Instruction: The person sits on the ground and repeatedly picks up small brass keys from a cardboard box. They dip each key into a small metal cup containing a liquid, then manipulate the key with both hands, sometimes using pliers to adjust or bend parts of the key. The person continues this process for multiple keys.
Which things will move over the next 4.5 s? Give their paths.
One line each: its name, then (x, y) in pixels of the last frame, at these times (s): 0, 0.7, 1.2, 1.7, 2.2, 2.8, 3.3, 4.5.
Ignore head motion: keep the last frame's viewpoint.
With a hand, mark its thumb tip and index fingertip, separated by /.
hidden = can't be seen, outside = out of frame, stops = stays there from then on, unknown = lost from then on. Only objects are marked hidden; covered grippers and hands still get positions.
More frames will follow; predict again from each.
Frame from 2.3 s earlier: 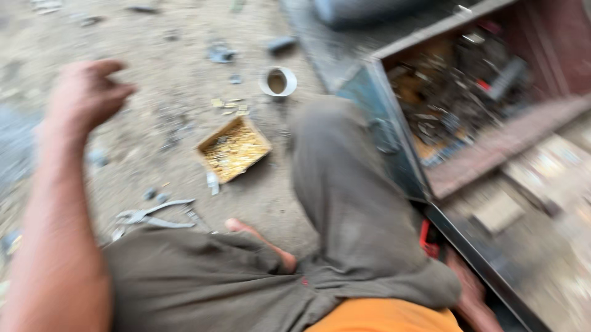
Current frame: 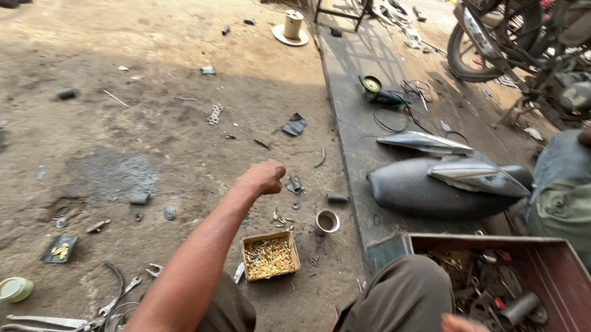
left hand: (276, 184)/(280, 180) (350, 226)/(350, 223) (334, 212)/(336, 216) (321, 186)/(316, 174) (299, 187)/(298, 175) (290, 191)/(289, 183) (285, 196)/(286, 185) (251, 250)/(256, 249)
right hand: (445, 299)/(432, 299) (344, 227)/(343, 233) (332, 235)/(326, 236) (329, 269)/(326, 266) (313, 267)/(318, 273) (327, 263)/(332, 264) (332, 226)/(332, 229) (320, 238)/(316, 234)

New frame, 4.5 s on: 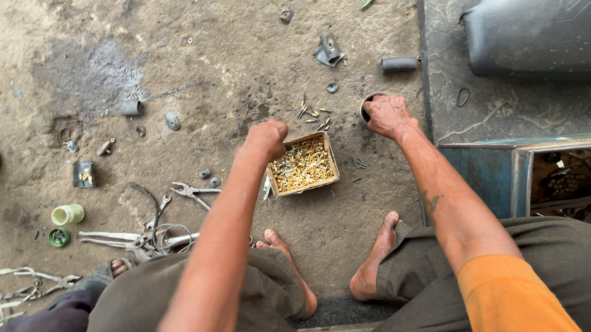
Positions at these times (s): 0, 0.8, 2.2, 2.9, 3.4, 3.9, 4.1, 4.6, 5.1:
small brass valve pin: hidden hidden hidden hidden (339, 23) (356, 36) (361, 44) (378, 56) (389, 53)
left hand: (281, 144)/(286, 142) (319, 176)/(327, 166) (312, 150)/(318, 147) (324, 34)/(323, 27) (337, 33)/(341, 19) (355, 47)/(357, 32) (361, 61)/(360, 43) (371, 72)/(377, 62) (371, 53)/(379, 51)
right hand: (371, 116)/(367, 110) (377, 123)/(372, 117) (384, 99)/(379, 97) (445, 44)/(448, 37) (401, 61)/(391, 60) (417, 54)/(412, 45) (439, 41)/(433, 27) (430, 47)/(422, 37) (440, 40)/outside

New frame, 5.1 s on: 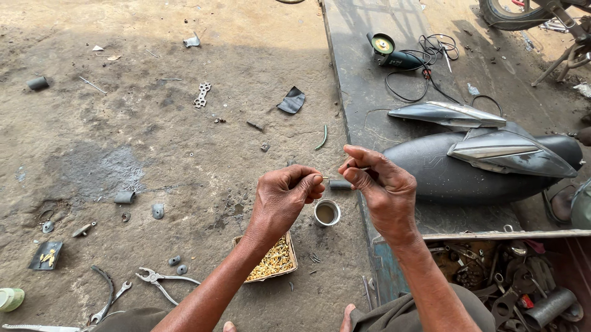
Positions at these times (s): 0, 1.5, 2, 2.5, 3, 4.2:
short black rubber sleeve: (360, 169) (343, 172) (341, 172) (336, 174) stops
left hand: (316, 177)/(321, 177) (323, 175)/(327, 166) stops
right hand: (348, 174)/(347, 157) (355, 174)/(348, 170) (353, 175)/(347, 169) (347, 176)/(342, 172) stops

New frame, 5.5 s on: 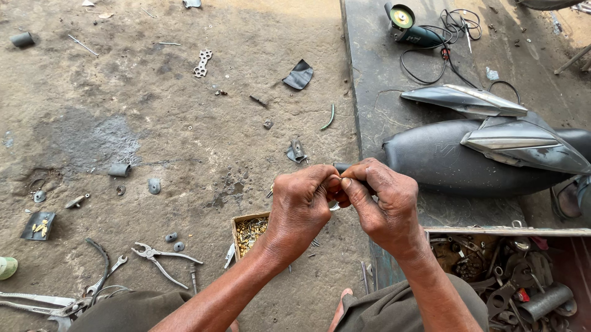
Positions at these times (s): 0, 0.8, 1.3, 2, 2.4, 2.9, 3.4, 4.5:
small brass valve pin: (337, 176) (343, 169) (338, 174) (336, 171) (327, 160) (327, 155) (349, 164) (351, 186)
short black rubber sleeve: (341, 177) (349, 169) (343, 174) (339, 170) (338, 160) (336, 147) (345, 155) (346, 185)
left hand: (330, 182)/(339, 182) (335, 170)/(341, 175) (330, 171)/(332, 183) (330, 169)/(338, 177) (322, 156)/(331, 167) (318, 150)/(336, 156) (332, 170)/(335, 133) (344, 191)/(345, 181)
right hand: (346, 179)/(342, 181) (361, 170)/(356, 169) (354, 174)/(350, 176) (346, 173)/(343, 175) (338, 163)/(337, 162) (330, 160)/(327, 150) (349, 169)/(352, 163) (353, 186)/(357, 184)

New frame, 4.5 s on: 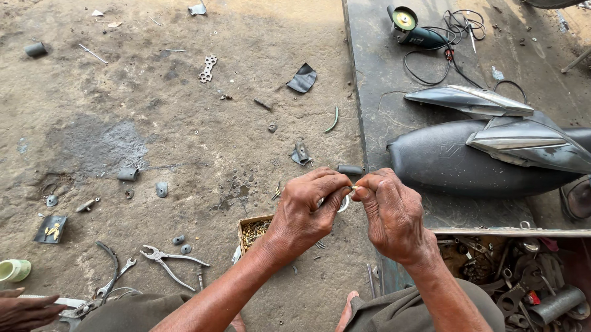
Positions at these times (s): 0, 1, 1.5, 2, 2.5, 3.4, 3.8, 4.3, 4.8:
small brass valve pin: (356, 188) (343, 178) (348, 185) (353, 191) (347, 196) (338, 208) (341, 188) (345, 165) (344, 161)
left hand: (348, 193)/(349, 183) (321, 192)/(340, 170) (336, 191)/(336, 179) (340, 196)/(341, 187) (341, 200)/(342, 198) (333, 216)/(336, 206) (330, 204)/(335, 196) (339, 168)/(337, 161) (336, 162)/(338, 161)
right hand: (357, 188)/(361, 186) (352, 172)/(346, 184) (352, 187)/(355, 182) (360, 190)/(358, 194) (352, 197)/(347, 204) (345, 205)/(341, 211) (345, 190)/(344, 196) (355, 161)/(346, 171) (354, 163)/(350, 166)

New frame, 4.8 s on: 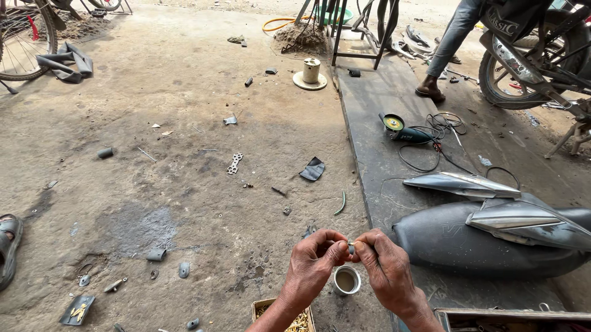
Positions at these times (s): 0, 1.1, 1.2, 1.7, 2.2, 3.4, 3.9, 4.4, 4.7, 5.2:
small brass valve pin: (351, 243) (352, 257) (351, 257) (345, 260) (345, 255) (347, 256) (347, 258) (348, 260) (349, 261) (349, 271)
left hand: (343, 244)/(346, 243) (343, 254)/(349, 258) (343, 255)/(350, 259) (341, 260)/(350, 263) (342, 254)/(351, 256) (342, 257)/(342, 257) (341, 257)/(338, 262) (342, 265)/(343, 258) (344, 267)/(345, 260) (345, 275)/(344, 267)
right hand: (359, 245)/(357, 247) (361, 256)/(361, 258) (359, 258)/(360, 258) (349, 263)/(352, 265) (347, 259)/(349, 260) (353, 254)/(350, 261) (347, 257)/(341, 266) (356, 259)/(352, 270) (357, 260)/(353, 268) (352, 275)/(355, 270)

